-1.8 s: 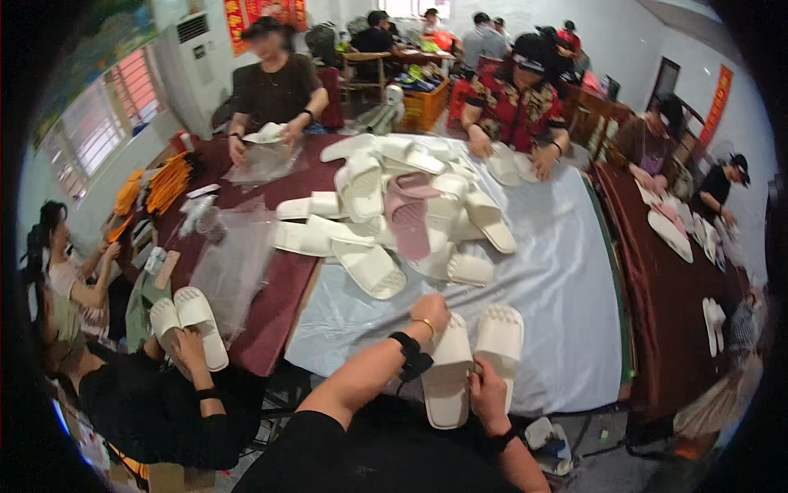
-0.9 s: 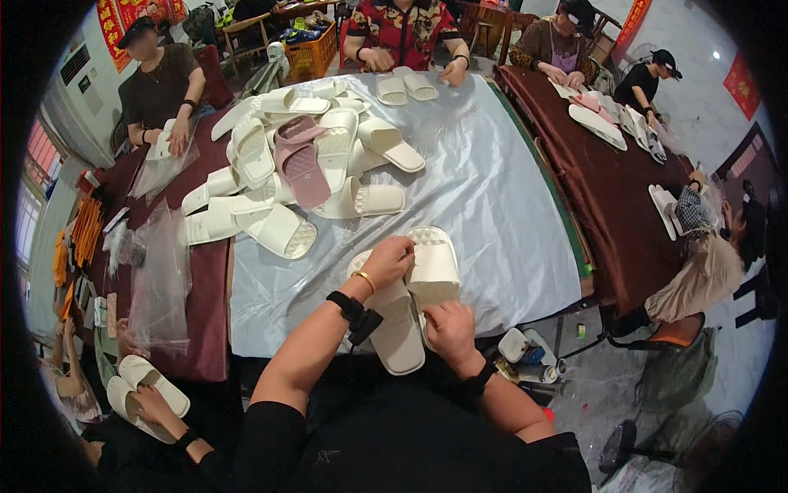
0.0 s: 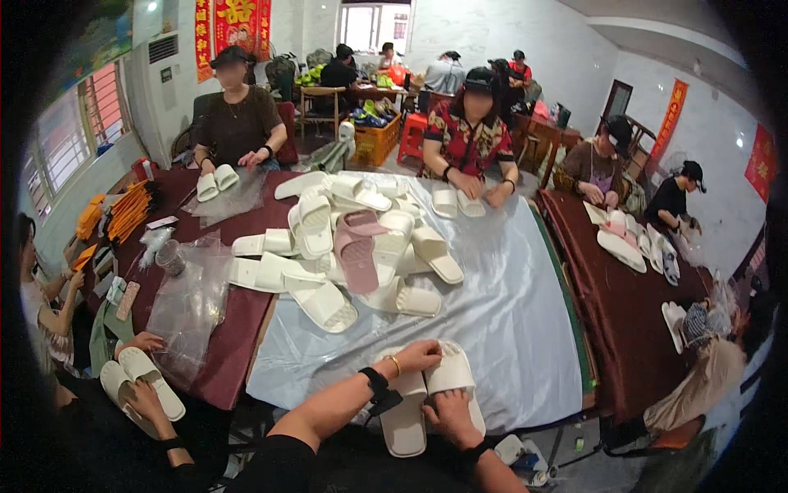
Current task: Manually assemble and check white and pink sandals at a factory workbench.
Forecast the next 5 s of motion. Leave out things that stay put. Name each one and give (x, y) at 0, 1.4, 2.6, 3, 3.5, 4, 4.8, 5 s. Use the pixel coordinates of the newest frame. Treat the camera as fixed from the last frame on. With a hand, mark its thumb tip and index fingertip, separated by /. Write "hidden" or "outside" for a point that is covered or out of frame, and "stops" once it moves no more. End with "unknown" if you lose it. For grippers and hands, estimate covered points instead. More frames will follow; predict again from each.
left hand: (440, 360)/(439, 358) (422, 351)/(422, 348) (422, 354)/(422, 351) (423, 358)/(423, 354) stops
right hand: (424, 410)/(434, 397) (437, 349)/(434, 346) (436, 349)/(432, 348) (433, 353)/(431, 352) stops

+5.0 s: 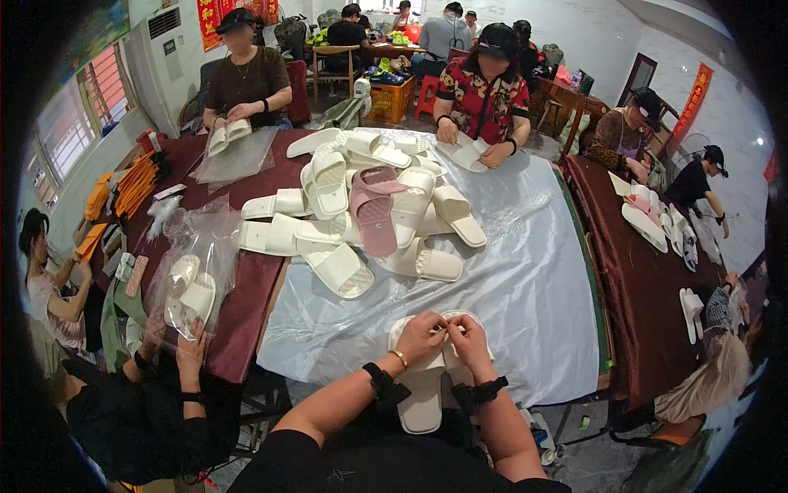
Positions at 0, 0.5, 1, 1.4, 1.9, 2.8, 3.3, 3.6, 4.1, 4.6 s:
white slide sandal: (419, 378) (418, 384) (419, 376) (416, 372) (411, 370) (434, 300) (395, 164) stops
white slide sandal: (465, 357) (465, 360) (464, 357) (468, 362) (456, 352) (477, 272) (426, 161) stops
left hand: (446, 331)/(444, 326) (447, 337)/(446, 331) (426, 326)/(425, 312) (365, 314)/(357, 292) (352, 313)/(347, 308) (386, 322)/(383, 321) (385, 322)/(382, 322) (383, 318)/(381, 317) (396, 327)/(394, 325) (393, 331)/(391, 328)
right hand: (451, 325)/(450, 326) (449, 328)/(450, 330) (474, 319)/(472, 317) (468, 383)/(476, 385) (429, 372)/(444, 373) (462, 295)/(467, 293) (400, 224)/(409, 217) (451, 321)/(453, 320) (466, 317)/(458, 314) (489, 313)/(483, 310)

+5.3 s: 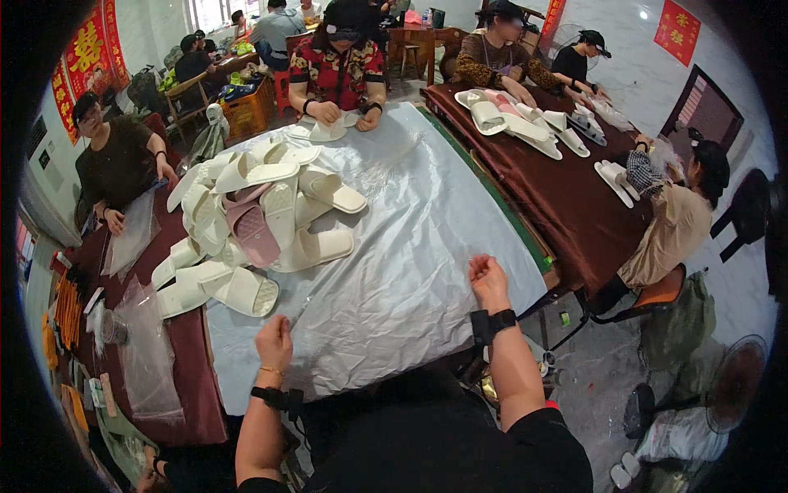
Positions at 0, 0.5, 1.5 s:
bundle of clear plastic ties: (297, 313) (308, 265) (311, 302)
left hand: (285, 321)/(285, 322) (287, 280)/(286, 278) (305, 314)/(304, 302)
right hand: (491, 255)/(481, 255) (529, 245)/(522, 245) (492, 263)/(487, 264)

